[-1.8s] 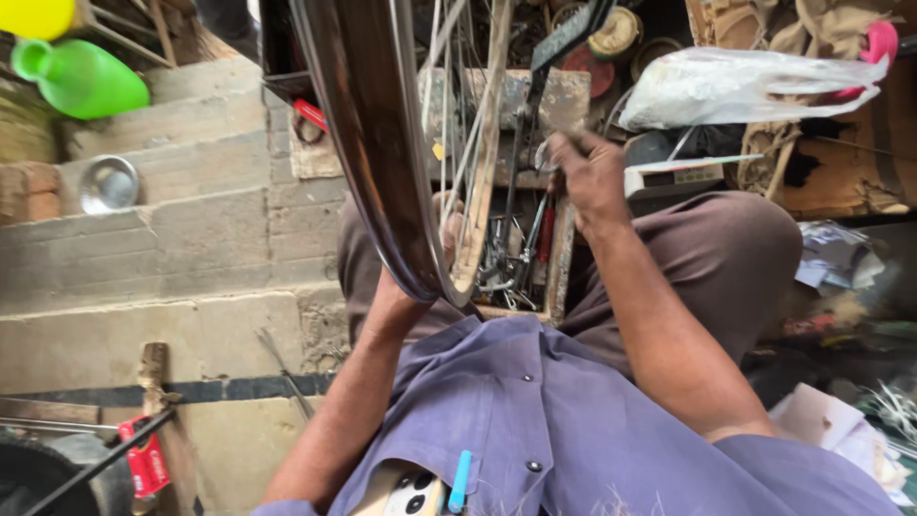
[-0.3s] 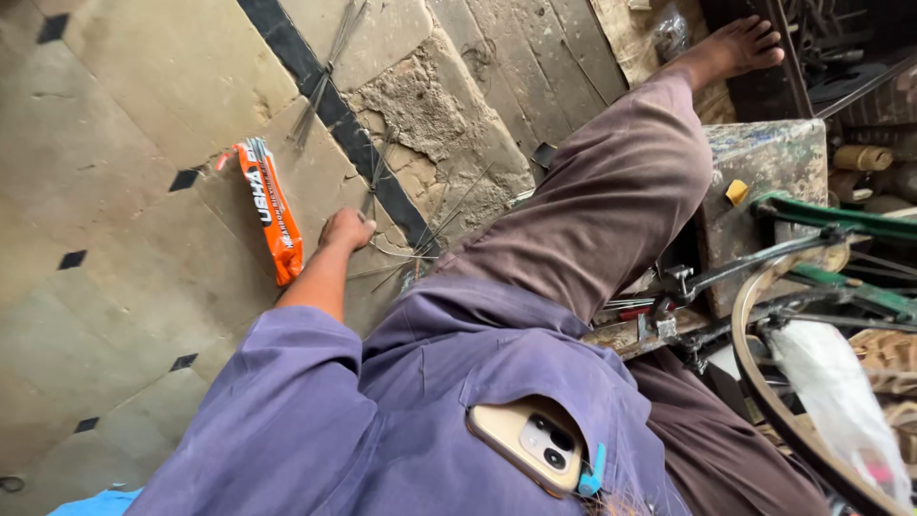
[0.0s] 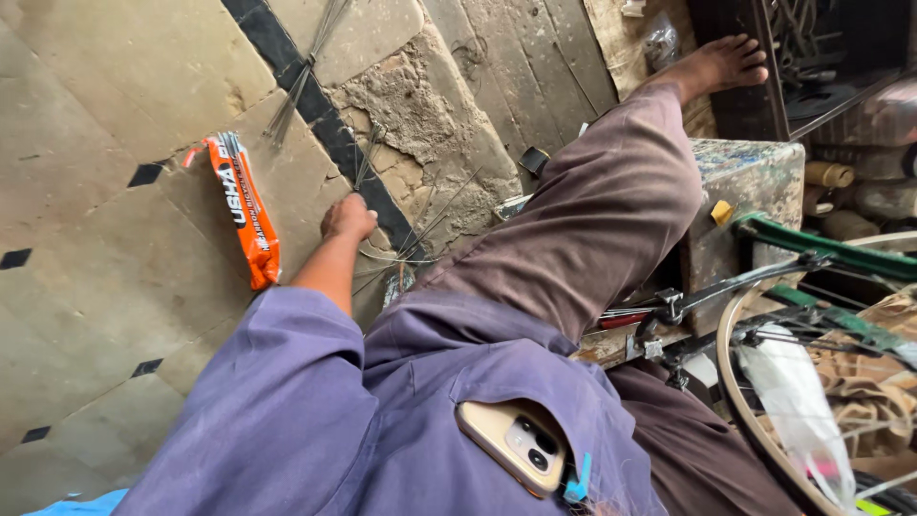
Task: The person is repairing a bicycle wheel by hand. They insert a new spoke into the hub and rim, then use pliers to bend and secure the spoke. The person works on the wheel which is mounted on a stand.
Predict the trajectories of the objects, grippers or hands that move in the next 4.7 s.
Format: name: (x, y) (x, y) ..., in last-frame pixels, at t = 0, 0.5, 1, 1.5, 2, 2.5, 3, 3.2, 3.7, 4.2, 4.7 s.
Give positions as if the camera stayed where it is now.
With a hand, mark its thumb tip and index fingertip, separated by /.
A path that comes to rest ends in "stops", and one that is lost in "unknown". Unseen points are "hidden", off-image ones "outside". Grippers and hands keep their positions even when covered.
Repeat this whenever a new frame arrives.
small bundle of spokes: (362, 169) (362, 169) (384, 169) (377, 159) (460, 115) (600, 158) (676, 168) (677, 161) (680, 180) (691, 200) (704, 270)
single metal spoke: hidden hidden hidden hidden hidden hidden hidden hidden hidden (611, 270) (704, 283)
left hand: (379, 215)/(363, 208) (436, 223)/(432, 214) (389, 196)/(354, 179) (379, 180)/(370, 160) (464, 60)/(464, 42) (582, 114)/(575, 87) (647, 145)/(645, 116) (646, 145)/(645, 115) (664, 158)/(666, 127) (669, 202)/(672, 171) (662, 258)/(692, 235)
right hand: (698, 415)/(695, 415) (682, 439)/(682, 438) (660, 435)/(662, 432) (655, 407)/(659, 402) (699, 397)/(714, 385) (583, 318)/(595, 303) (608, 299)/(605, 294) (587, 306)/(589, 297) (597, 311)/(586, 304) (586, 339)/(583, 302) (619, 324)/(615, 302)

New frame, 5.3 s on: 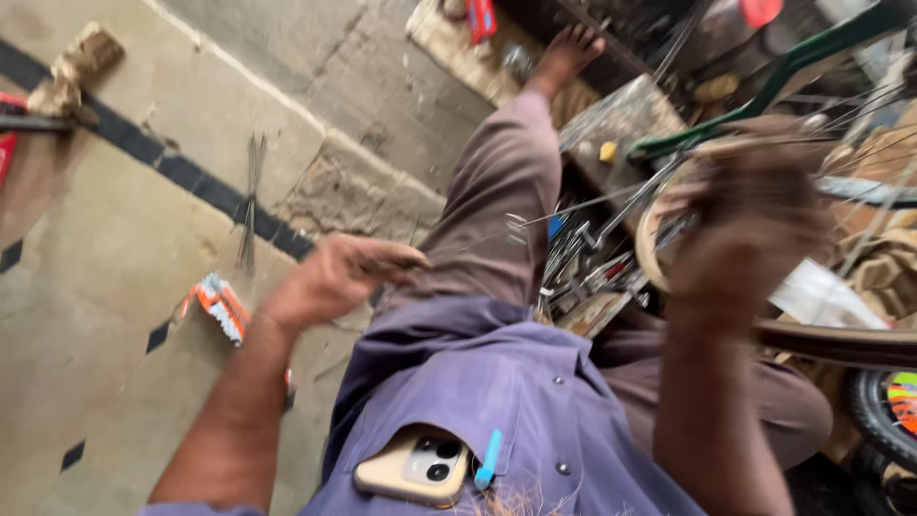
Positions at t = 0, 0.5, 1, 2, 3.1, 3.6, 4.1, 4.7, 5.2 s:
small bundle of spokes: (430, 257) hidden hidden (327, 305) stops
single metal spoke: (602, 201) hidden hidden (457, 199) (474, 179) (475, 159) (499, 182) (497, 206) (457, 222)
red-handled pliers: hidden hidden hidden hidden (531, 250) (527, 246) (536, 232) (533, 239) (503, 252)
left hand: (364, 288)/(412, 262) (325, 236)/(316, 218) (442, 210)/(451, 198) (449, 214)/(446, 204) (466, 202)/(475, 175) (480, 183)/(491, 158) (483, 206)/(505, 181) (481, 218)/(501, 204) (491, 218)/(485, 221)
right hand: (742, 165)/(723, 174) (610, 166)/(597, 165) (551, 319)/(544, 325) (596, 245)/(614, 246) (515, 248)/(505, 274) (511, 263)/(512, 270) (520, 263)/(509, 256) (530, 257)/(521, 238) (484, 258)/(505, 269)

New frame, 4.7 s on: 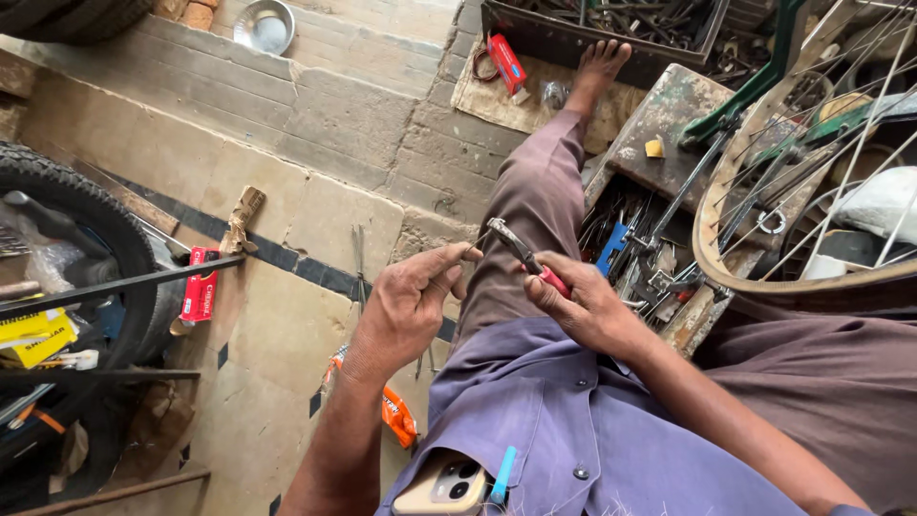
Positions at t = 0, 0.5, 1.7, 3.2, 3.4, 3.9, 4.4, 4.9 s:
single metal spoke: (470, 249) (455, 270) (418, 305) (456, 256) (412, 328) (438, 269) (439, 272) (444, 262)
red-handled pliers: (533, 262) (521, 279) (511, 280) (514, 271) (524, 274) (542, 256) stops
left hand: (457, 266)/(475, 246) (468, 262)/(470, 265) (464, 264)/(463, 254) (449, 268)/(459, 249) (459, 265)/(458, 252) (406, 296)/(416, 295) (453, 259)/(457, 256) (401, 307)/(412, 291)
right hand: (528, 284)/(527, 263) (504, 291)/(532, 294) (496, 302)/(498, 272) (507, 288)/(501, 241) (506, 296)/(511, 277) (521, 278)/(526, 279) (526, 276)/(528, 279) (528, 272)/(532, 269)

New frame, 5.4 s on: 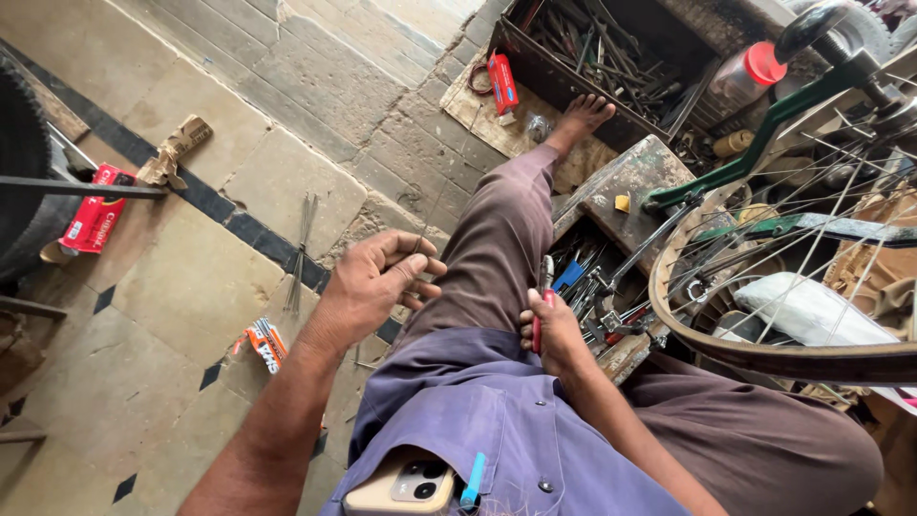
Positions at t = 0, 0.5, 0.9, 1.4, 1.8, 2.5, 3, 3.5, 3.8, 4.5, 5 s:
bicycle wheel: (817, 222) (817, 222) (817, 222) (817, 222) (817, 222) (817, 222) outside outside outside outside outside
single metal spoke: (415, 264) (455, 260) (472, 250) (399, 260) (469, 297) outside outside outside outside outside outside
red-handled pliers: (543, 304) (519, 268) (519, 277) (546, 312) (608, 337) hidden hidden hidden hidden hidden hidden
left hand: (419, 259)/(431, 253) (438, 282)/(450, 279) (433, 275)/(438, 282) (401, 256)/(407, 245) (434, 293)/(445, 282) (476, 295)/(476, 300) (687, 250)/(666, 230) (714, 256)/(689, 241) (716, 285)/(708, 288) (873, 184)/outside (878, 209)/(901, 130)
right hand: (528, 291)/(528, 296) (503, 281)/(509, 241) (503, 290)/(515, 249) (544, 293)/(538, 298) (507, 312)/(512, 287) outside outside outside outside outside outside

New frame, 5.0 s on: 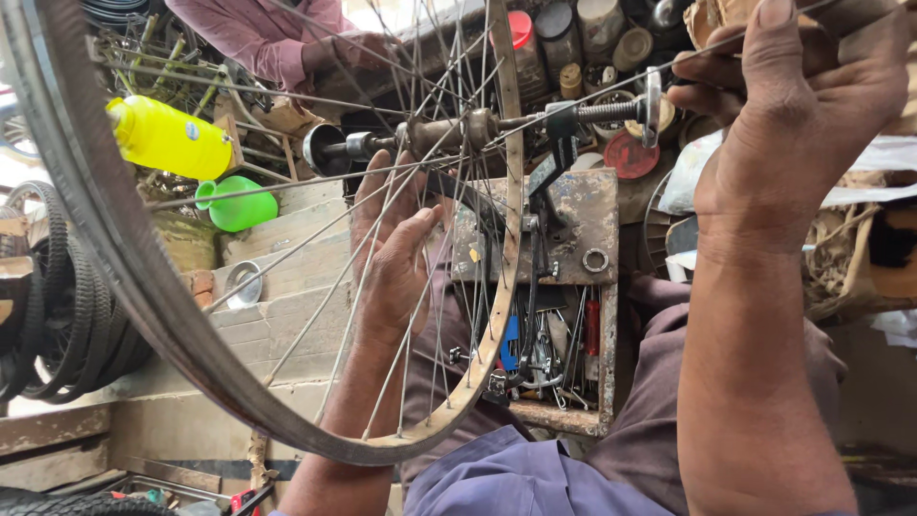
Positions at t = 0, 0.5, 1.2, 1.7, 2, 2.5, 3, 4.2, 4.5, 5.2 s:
bicycle wheel: (308, 201) (311, 200) (327, 190) (329, 203) (469, 176) (395, 145) (398, 142) (363, 250) (358, 247) (406, 247)
single metal spoke: (666, 66) (711, 150) (705, 158) (736, 109) (692, 169) (599, 214) hidden (576, 188) stops
round metal spoke wrench: (595, 261) (595, 261) (595, 261) (595, 261) (595, 261) (595, 261) (595, 261) (595, 261) (595, 261) (559, 213)
left hand: (423, 215)/(387, 155) (409, 222)/(377, 158) (310, 204)/(303, 138) (341, 260)/(339, 192) (373, 297)/(415, 249) (364, 345)/(373, 246) (379, 388)/(416, 351) (483, 365)/(473, 328) (472, 367)/(470, 338) (473, 366)/(474, 337)
right hand: (770, 11)/(784, 11) (834, 19)/(805, 81) (800, 27)/(772, 71) (759, 46)/(747, 56) (685, 103)/(687, 104) (566, 240)/(575, 231) (568, 212)/(576, 192) (579, 213)/(587, 183) (607, 208)/(613, 198) (574, 202)/(564, 194)

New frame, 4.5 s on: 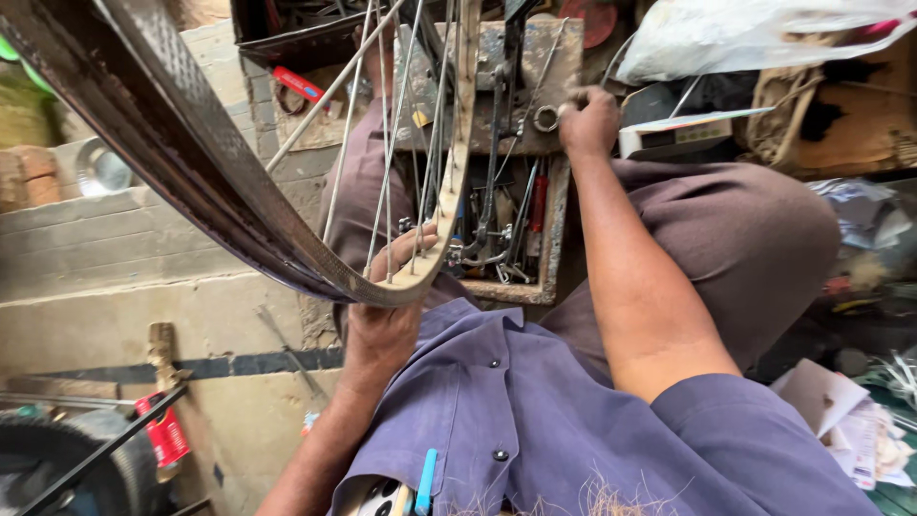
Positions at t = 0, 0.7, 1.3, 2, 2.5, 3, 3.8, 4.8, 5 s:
bicycle wheel: (294, 122) (351, 130) (364, 140) outside outside outside outside outside outside
round metal spoke wrench: (546, 119) (530, 103) (437, 223) (430, 237) (424, 247) (415, 234) (446, 242) (438, 235) (463, 244)
left hand: (431, 270)/(429, 240) (427, 269)/(429, 239) (433, 274)/(447, 262) (425, 276)/(393, 212) (429, 274)/(356, 220) (424, 270)/(394, 251) (420, 277)/(401, 258) (426, 281)/(400, 263) (420, 283)/(391, 259)
right hand: (561, 108)/(568, 97) (541, 92)/(530, 83) (449, 226)/(433, 197) (435, 226)/(430, 211) (414, 244)/(406, 188) (417, 214)/(413, 201) (422, 217)/(444, 206) (433, 234)/(431, 211) (438, 230)/(443, 176)

